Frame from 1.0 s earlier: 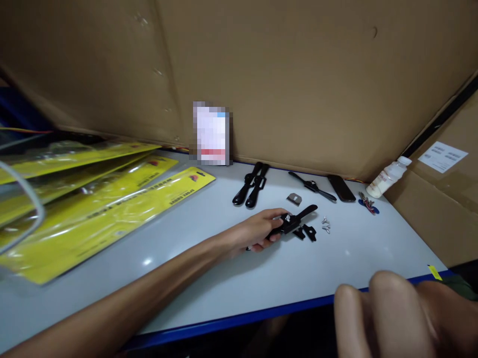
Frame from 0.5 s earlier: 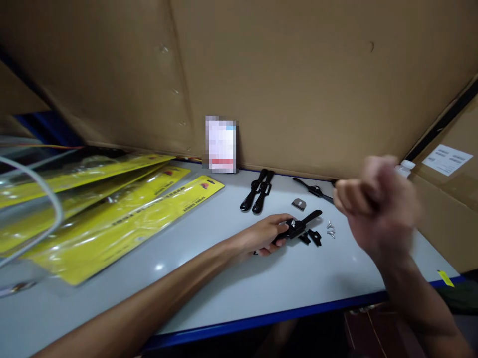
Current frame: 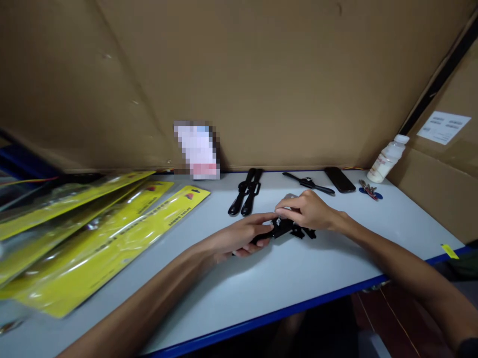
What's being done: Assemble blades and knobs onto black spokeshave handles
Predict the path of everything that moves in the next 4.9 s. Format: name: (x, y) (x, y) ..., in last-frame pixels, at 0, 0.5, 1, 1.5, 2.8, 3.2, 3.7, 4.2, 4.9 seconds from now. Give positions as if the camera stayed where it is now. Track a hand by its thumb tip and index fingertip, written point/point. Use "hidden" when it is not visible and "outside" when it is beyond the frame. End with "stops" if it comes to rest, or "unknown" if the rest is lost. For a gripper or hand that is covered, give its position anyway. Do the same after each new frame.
left hand: (278, 227)/(282, 219) (279, 230)/(285, 225) (279, 229)/(287, 225) (279, 229)/(287, 225) (277, 226)/(284, 221) (277, 227)/(284, 229) (275, 228)/(277, 233) (275, 233)/(275, 235) (278, 235)/(279, 240)
right hand: (280, 212)/(279, 217) (275, 224)/(284, 228) (277, 221)/(290, 230) (278, 218)/(289, 228) (289, 215)/(286, 218) (284, 219)/(291, 223) (284, 219)/(281, 219) (280, 232)/(267, 228) (282, 217)/(285, 220)

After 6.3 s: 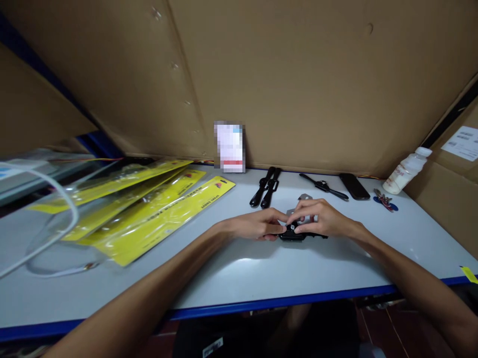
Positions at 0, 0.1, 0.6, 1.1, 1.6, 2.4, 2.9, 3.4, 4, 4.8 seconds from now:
black spokeshave with fitted blade and knob: (292, 232) (292, 234) (281, 196) (246, 183) (247, 184) (251, 181) stops
black spokeshave handle: (271, 186) (271, 186) (271, 186) (271, 186) (271, 186) (271, 186) (278, 194) (275, 197) (277, 178) (286, 192)
slotted steel blade: (305, 198) (305, 198) (305, 198) (305, 198) (305, 198) (305, 198) (305, 198) (314, 201) (321, 211) (310, 199)
left hand: (291, 232)/(282, 237) (290, 235)/(282, 239) (277, 200)/(275, 204) (244, 188)/(246, 179) (244, 191)/(245, 183) (258, 186)/(258, 182) (265, 204)/(265, 199) (270, 204)/(269, 208) (279, 181)/(269, 200) (284, 192)/(285, 207)
right hand: (294, 233)/(286, 227) (293, 236)/(287, 230) (319, 180)/(314, 176) (316, 187)/(312, 185) (316, 192)/(312, 196) (316, 196)/(312, 198) (336, 178)/(332, 182) (310, 209)/(305, 201) (314, 211)/(316, 210) (308, 203)/(312, 204)

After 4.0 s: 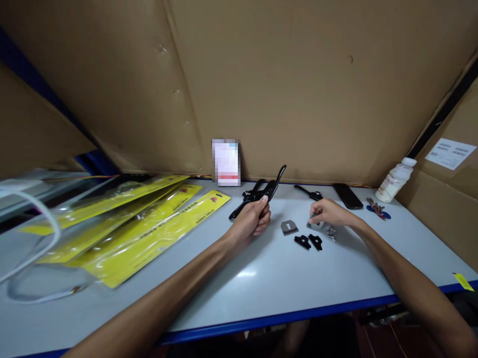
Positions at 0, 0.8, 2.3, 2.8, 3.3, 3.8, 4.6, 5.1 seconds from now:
black spokeshave handle: (269, 193) (277, 206) (285, 213) (285, 211) (282, 212) (289, 231) (292, 221) (295, 221)
slotted steel blade: (313, 223) (303, 212) (284, 211) (284, 209) (282, 209) (287, 226) (289, 217) (290, 217)
black cap plate: (316, 242) (316, 242) (316, 242) (316, 242) (314, 237) (299, 225) (293, 222) (291, 221)
left hand: (273, 194)/(263, 213) (278, 205)/(279, 220) (290, 213)/(288, 225) (285, 212)/(278, 225) (284, 211)/(277, 223) (295, 229)/(286, 241) (291, 225)/(282, 234) (289, 224)/(281, 232)
right hand: (309, 222)/(311, 221) (302, 214)/(306, 215) (293, 215)/(296, 215) (305, 223)/(313, 225) (313, 242)/(321, 236) (300, 221)/(303, 223) (313, 204)/(315, 207) (316, 229)/(315, 230)

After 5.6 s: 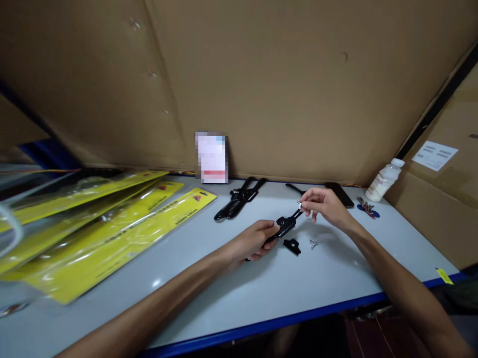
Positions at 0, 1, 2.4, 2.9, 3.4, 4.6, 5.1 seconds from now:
black spokeshave handle: (285, 226) (282, 233) (275, 237) (280, 236) stops
black cap plate: (286, 225) hidden hidden (282, 235) stops
small silver screw knob: (301, 206) (284, 227) hidden (281, 228) (280, 228) hidden hidden
left hand: (282, 226)/(275, 236) (288, 235)/(281, 243) (282, 236)/(281, 236) (279, 231)/(284, 235) (279, 228)/(284, 236) (280, 232)/(286, 238) (279, 232)/(288, 235)
right hand: (302, 205)/(302, 204) (291, 227)/(287, 230) (278, 225)/(280, 232) (282, 224)/(286, 231) (283, 223)/(287, 230) (282, 226)/(285, 233) (282, 222)/(283, 230)

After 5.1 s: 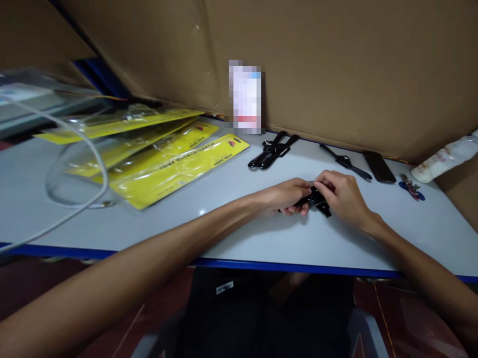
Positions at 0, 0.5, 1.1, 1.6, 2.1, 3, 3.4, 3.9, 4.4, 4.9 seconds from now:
right hand: (316, 183)/(315, 191) (316, 191)/(313, 189) (317, 186)/(314, 191) (316, 188)/(316, 192) (321, 181)/(327, 194) (320, 183)/(316, 191) (322, 186)/(321, 197) (320, 190)/(318, 200) (327, 184)/(326, 195) (327, 184)/(328, 196)

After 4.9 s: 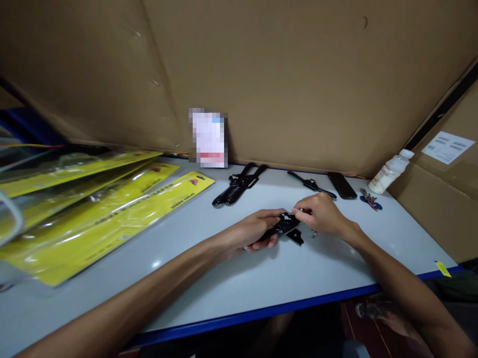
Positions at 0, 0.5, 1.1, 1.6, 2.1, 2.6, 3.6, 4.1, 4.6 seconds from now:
black spokeshave handle: (286, 224) (285, 225) (286, 226) (287, 219) (283, 225) (286, 225) (285, 219) (269, 200) (257, 184)
black cap plate: (287, 223) (286, 224) (287, 225) (287, 218) (283, 224) (286, 224) (284, 217) (269, 199) (256, 184)
small silver screw knob: (287, 218) (285, 218) (286, 220) (286, 214) (282, 221) (284, 221) hidden hidden (254, 184)
right hand: (295, 210)/(298, 221) (289, 214)/(290, 225) (291, 213)/(292, 223) (297, 201)/(298, 210) (287, 217)/(309, 232) (287, 216)/(310, 228) (286, 211)/(286, 214) (311, 183)/(309, 189) (309, 185)/(308, 191)

